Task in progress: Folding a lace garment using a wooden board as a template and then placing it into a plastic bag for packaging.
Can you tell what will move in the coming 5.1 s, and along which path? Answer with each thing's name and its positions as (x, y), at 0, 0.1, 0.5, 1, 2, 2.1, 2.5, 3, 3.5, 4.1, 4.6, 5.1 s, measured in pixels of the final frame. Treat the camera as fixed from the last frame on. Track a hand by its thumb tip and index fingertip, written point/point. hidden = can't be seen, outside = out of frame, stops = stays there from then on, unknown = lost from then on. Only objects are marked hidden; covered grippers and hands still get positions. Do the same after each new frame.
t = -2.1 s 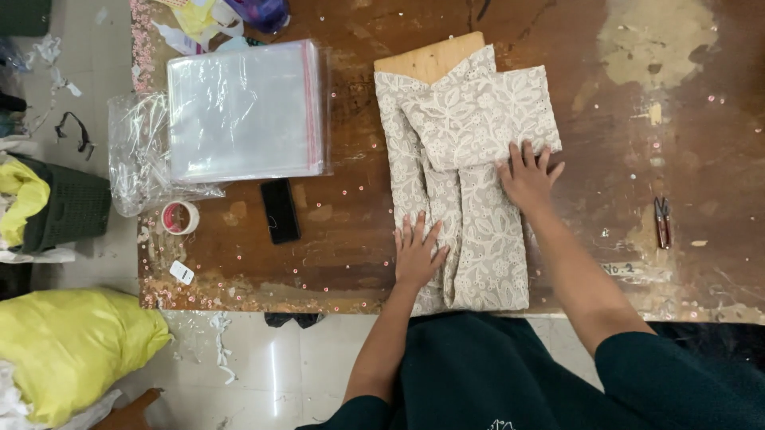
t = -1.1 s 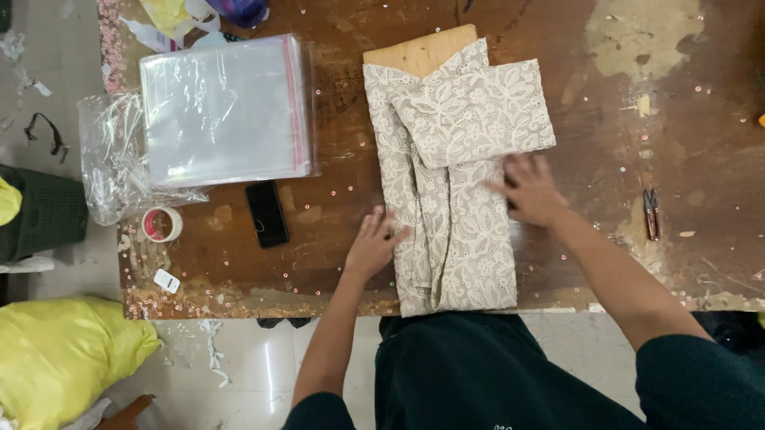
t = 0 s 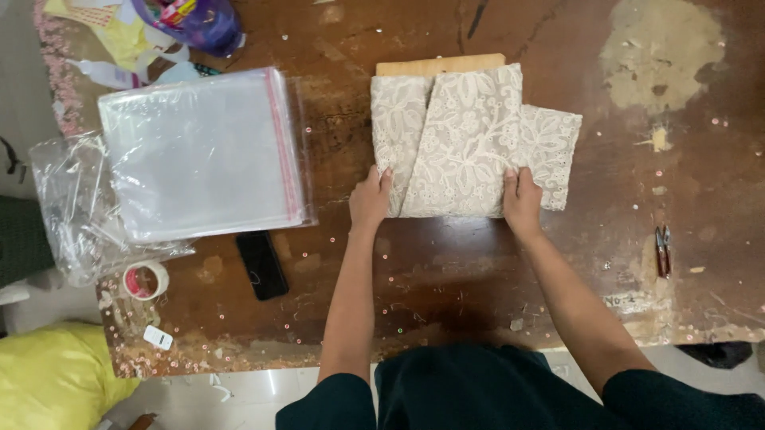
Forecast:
beige lace garment: (460, 146) (461, 145) (455, 153) (456, 252) (454, 246) (454, 251) (452, 247) (445, 239) (446, 247) (470, 241) (424, 254) (427, 259)
wooden folding board: (440, 66) (441, 66) (440, 73) (475, 336) (461, 322) (461, 327) (461, 322) (458, 316) (461, 322) (555, 283) (597, 271) (602, 143)
left hand: (393, 174)/(384, 171) (397, 170)/(387, 169) (402, 165)/(390, 156) (377, 275)/(386, 262) (398, 287)/(385, 276) (397, 289)/(391, 277) (398, 292)/(393, 284) (394, 283)/(373, 272) (397, 284)/(383, 277) (443, 295)/(431, 285) (380, 298)/(374, 299) (380, 299)/(375, 296)
right hand: (513, 174)/(512, 186) (511, 170)/(511, 180) (489, 151)/(508, 147) (525, 231)/(516, 221) (509, 264)/(517, 247) (507, 264)/(517, 245) (508, 248)/(508, 239) (544, 213)/(558, 195) (467, 341)/(466, 335) (606, 326)/(601, 326) (702, 282)/(697, 279) (569, 206)/(589, 197)

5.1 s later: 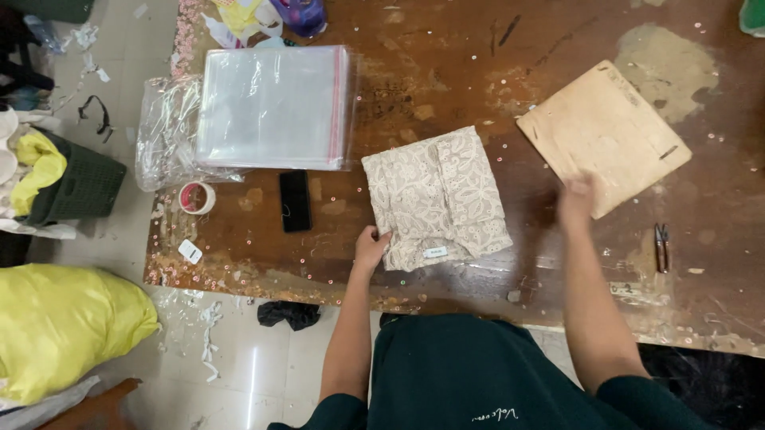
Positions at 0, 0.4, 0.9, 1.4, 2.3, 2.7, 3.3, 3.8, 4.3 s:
beige lace garment: (436, 198) (436, 206) (458, 221) (464, 219) (461, 214) (477, 222) (549, 274) (499, 288) (509, 265)
clear plastic bag: hidden hidden hidden hidden (272, 99) (375, 146) (433, 207) (457, 200) (467, 196)
left hand: (390, 231)/(385, 232) (392, 217)/(378, 219) (442, 230)/(412, 220) (459, 264)/(457, 240) (328, 145)/(328, 147) (398, 201)/(395, 201) (473, 272)/(479, 248) (482, 224)/(500, 224) (481, 250)/(496, 246)
right hand: (568, 178)/(588, 176) (467, 194)/(481, 192) (478, 229)/(506, 210) (444, 221)/(462, 213) (442, 223)/(460, 223) (465, 227)/(479, 228) (535, 275)/(552, 276) (510, 306)/(505, 284) (499, 278)/(510, 259)

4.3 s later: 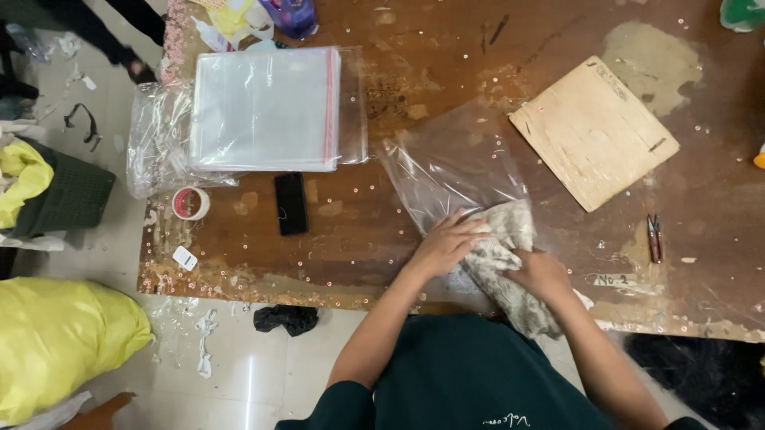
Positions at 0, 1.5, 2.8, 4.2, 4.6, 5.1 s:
beige lace garment: (508, 260) (490, 223) (493, 229) (484, 203) (477, 205) (472, 223)
clear plastic bag: (464, 193) (486, 220) (481, 217) (479, 196) (475, 197) (472, 215)
left hand: (481, 246)/(495, 242) (443, 255)/(446, 257) (465, 210)/(451, 187) (468, 268)/(442, 251) (431, 267)/(429, 258) (421, 272)/(418, 237)
right hand: (499, 274)/(508, 254) (483, 228)/(497, 221) (460, 291)/(453, 265) (546, 238)/(562, 227) (539, 261)/(542, 258) (540, 273)/(533, 270)

